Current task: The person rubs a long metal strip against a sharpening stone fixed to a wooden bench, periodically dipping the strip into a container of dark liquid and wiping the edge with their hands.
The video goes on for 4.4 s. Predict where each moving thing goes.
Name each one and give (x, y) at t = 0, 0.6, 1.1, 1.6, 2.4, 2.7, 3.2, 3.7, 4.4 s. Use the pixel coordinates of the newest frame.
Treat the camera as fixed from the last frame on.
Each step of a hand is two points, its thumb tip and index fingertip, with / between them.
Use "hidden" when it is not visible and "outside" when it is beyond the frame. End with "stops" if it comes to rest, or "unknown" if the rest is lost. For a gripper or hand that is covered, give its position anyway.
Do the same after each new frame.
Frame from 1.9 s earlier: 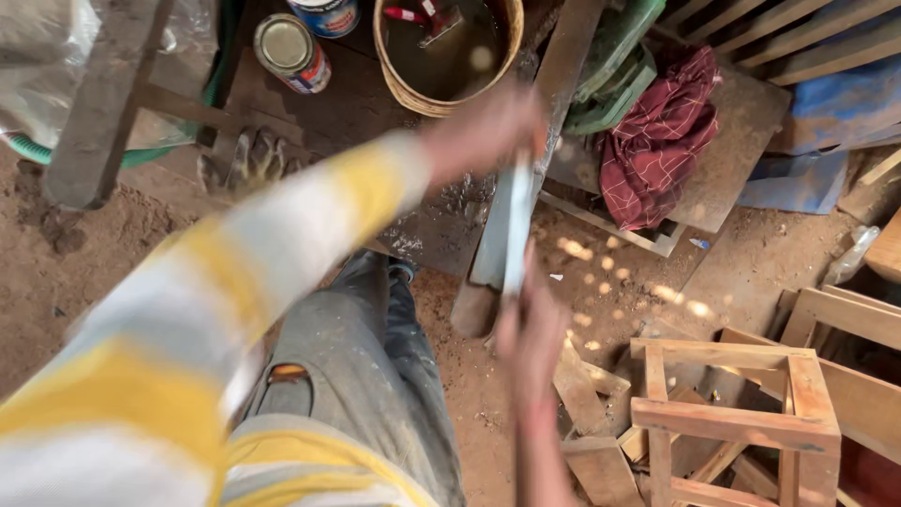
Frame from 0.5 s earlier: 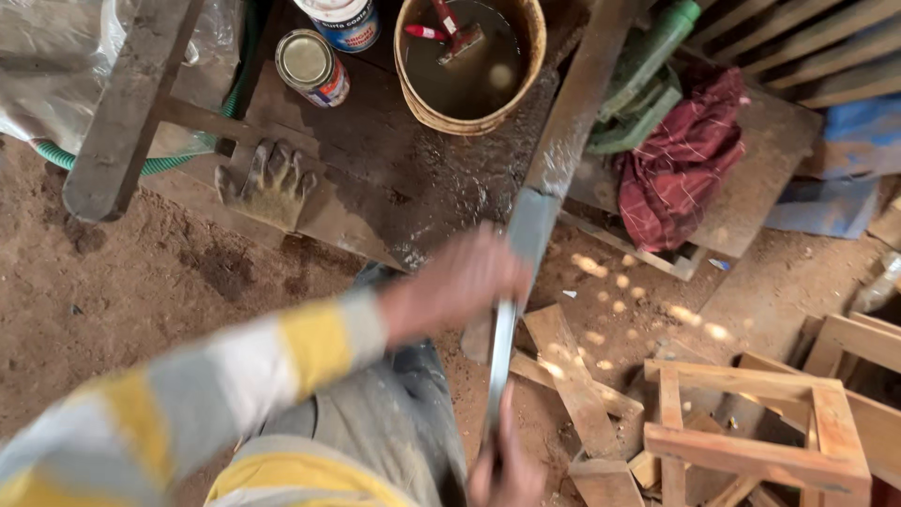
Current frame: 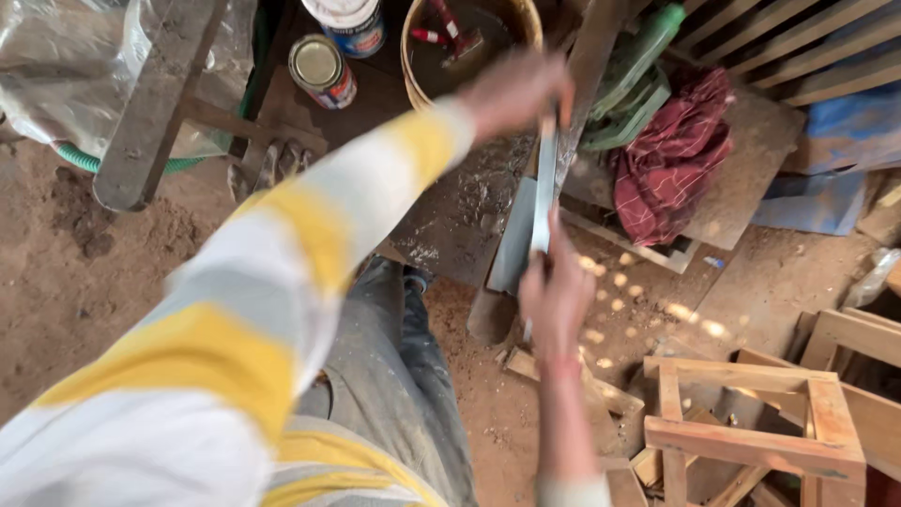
long metal blade strip: (541, 218) (547, 185) (536, 241) (515, 384) (541, 246) (513, 219) (496, 175) (487, 155) outside
left hand: (549, 111)/(556, 122) (565, 96)/(570, 100) (546, 143)/(552, 151) (530, 265)/(534, 277) (536, 152)/(547, 126) (498, 125)/(508, 103) (503, 74)/(513, 61) (475, 42)/(496, 27) outside
right hand: (542, 259)/(554, 214) (549, 236)/(561, 189) (533, 291)/(545, 245) (518, 420)/(537, 385) (566, 307)/(537, 280) (543, 284)/(512, 259) (508, 243)/(517, 191) (492, 226)/(521, 171) (526, 91)/(547, 151)

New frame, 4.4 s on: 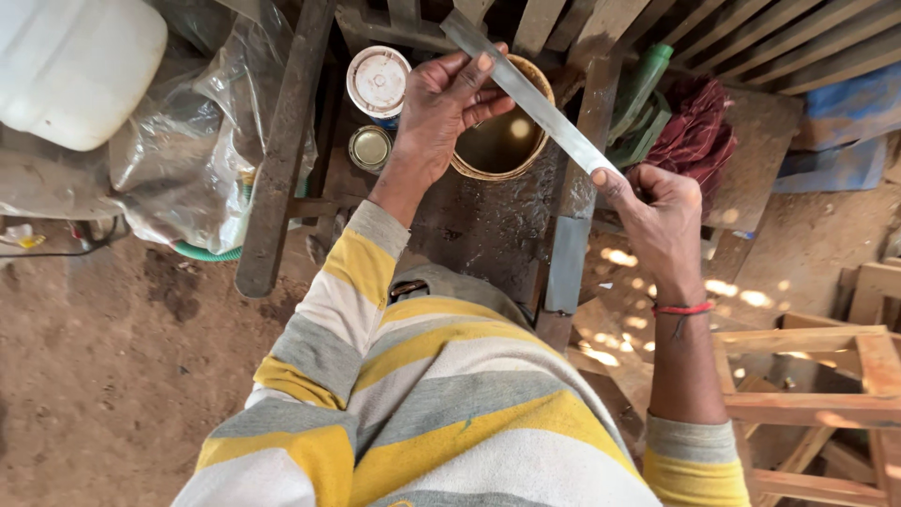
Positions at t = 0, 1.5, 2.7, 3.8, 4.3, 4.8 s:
long metal blade strip: (546, 115) (538, 97) (544, 106) stops
left hand: (488, 62)/(503, 50) (519, 82)/(519, 63) (509, 86)/(515, 66) (432, 32)/(469, 35) (428, 30)/(461, 37) (532, 99)/(536, 91)
right hand: (601, 171)/(619, 206) (586, 159)/(612, 188) (599, 164)/(621, 182) stops

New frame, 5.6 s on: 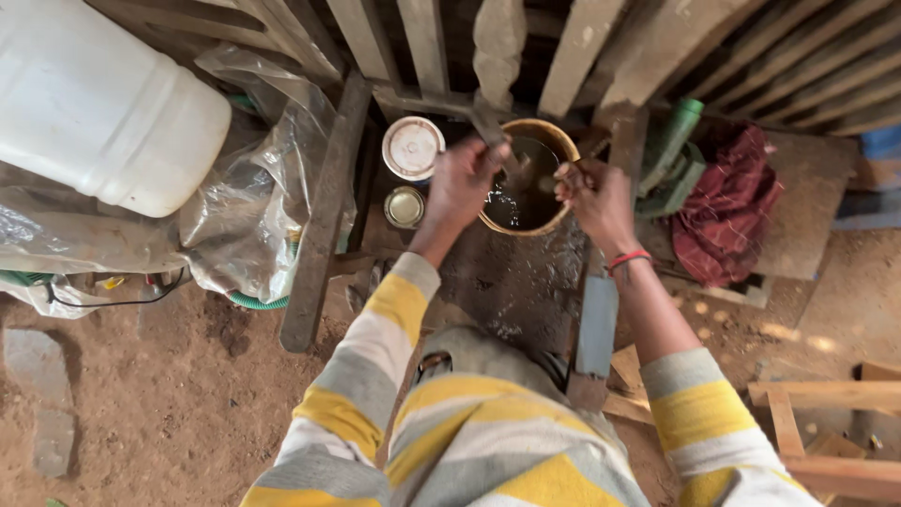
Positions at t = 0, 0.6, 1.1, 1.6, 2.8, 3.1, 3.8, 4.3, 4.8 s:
long metal blade strip: (500, 145) (518, 177) (525, 154) (522, 156) (544, 164) (567, 182) (668, 294) (659, 313) (664, 296)
left hand: (505, 147)/(505, 140) (508, 148)/(501, 140) (529, 141)/(528, 130) (527, 142)/(515, 129) (552, 151)/(556, 135) (594, 149)/(593, 123) (740, 274)/(738, 245) (729, 288)/(731, 269) (708, 247)/(716, 225)
right hand: (561, 172)/(561, 176) (519, 189)/(516, 190) (561, 108)/(551, 112) (567, 129)/(551, 140) (571, 126)/(560, 123) (635, 155)/(635, 132) (656, 296)/(657, 286) (651, 311)/(648, 299) (670, 301)/(655, 296)

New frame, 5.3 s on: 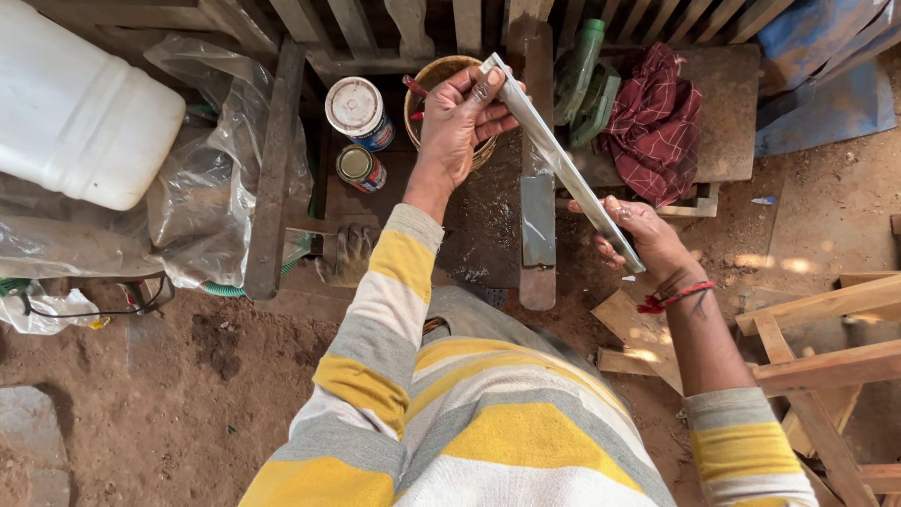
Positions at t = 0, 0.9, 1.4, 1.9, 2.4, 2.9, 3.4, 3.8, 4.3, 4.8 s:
long metal blade strip: (563, 165) (561, 179) (560, 180) (561, 227) (571, 273) (575, 281) (573, 278) (570, 276) (573, 336) (564, 312)
left hand: (494, 75)/(504, 77) (479, 83)/(493, 87) (477, 90)/(489, 94) (500, 125)/(514, 128) (542, 199)/(537, 185) (549, 208)/(560, 208) (552, 212)/(554, 209) (556, 209)/(554, 211) (560, 254)/(548, 268) (545, 235)/(553, 239)
right hand: (610, 198)/(575, 208) (609, 225)/(572, 218) (607, 220)/(572, 216) (590, 266)/(578, 261) (585, 319)/(591, 308) (580, 315)/(584, 280) (579, 311)/(581, 277) (580, 310)/(577, 273) (588, 369)/(582, 324) (581, 345)/(576, 306)

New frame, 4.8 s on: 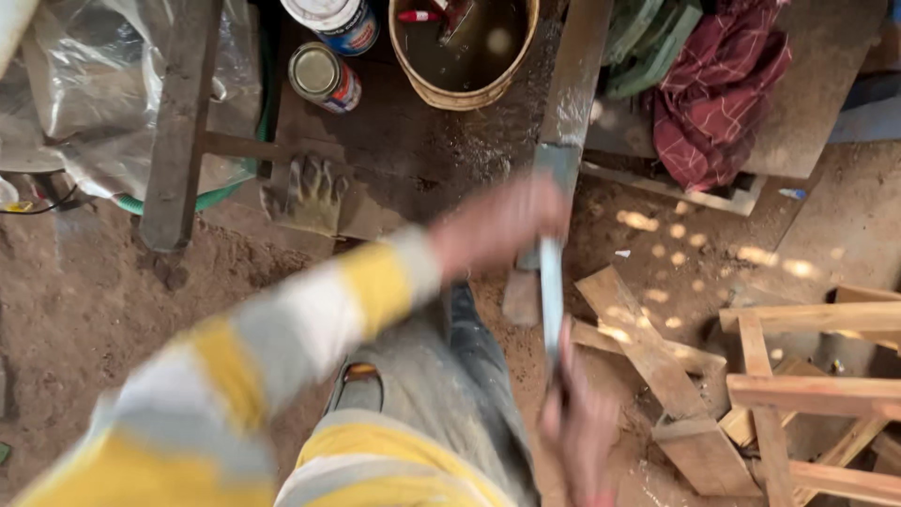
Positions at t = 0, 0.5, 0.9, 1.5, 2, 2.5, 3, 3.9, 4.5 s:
long metal blade strip: (553, 321) (562, 243) (572, 196) (574, 198) (571, 246) (560, 324) (557, 385) (567, 208) (569, 209)
left hand: (550, 215)/(559, 224) (563, 149)/(568, 155) (577, 84)/(581, 98) (571, 99)/(573, 98) (553, 151)/(557, 164) (541, 219)/(556, 232) (545, 277)/(553, 284) (564, 106)/(577, 104) (564, 103)/(576, 108)
right hand: (565, 360)/(570, 315) (570, 299)/(580, 247) (582, 247)/(586, 194) (585, 246)/(589, 193) (583, 309)/(582, 258) (569, 369)/(576, 320) (563, 428)/(571, 368) (573, 257)/(586, 202) (578, 268)/(586, 211)

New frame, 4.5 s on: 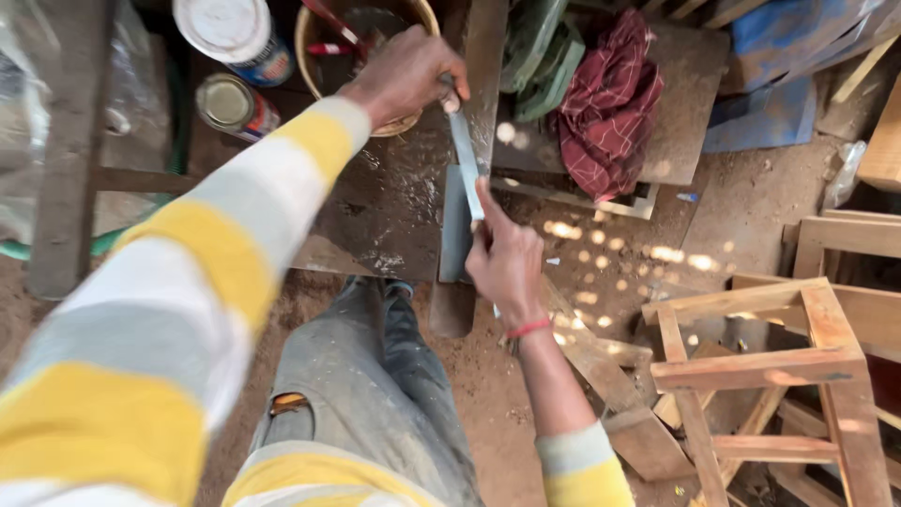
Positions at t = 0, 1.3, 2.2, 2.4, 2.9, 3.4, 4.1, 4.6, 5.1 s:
long metal blade strip: (472, 190) (467, 348) (468, 194) (471, 220) (466, 167) (474, 219) (473, 189) (479, 269) (484, 368)
left hand: (456, 92)/(467, 95) (445, 244)/(457, 249) (449, 98)/(456, 101) (452, 126)/(458, 135) (447, 84)/(451, 79) (451, 132)/(461, 146) (445, 89)/(456, 95) (459, 171)/(465, 184) (460, 238)/(474, 255)
right hand: (486, 245)/(485, 189) (482, 375)/(481, 329) (479, 236)/(477, 186) (487, 270)/(480, 218) (478, 208)/(471, 158) (486, 278)/(487, 228) (482, 228)/(475, 175) (491, 313)/(485, 261) (500, 394)/(494, 338)

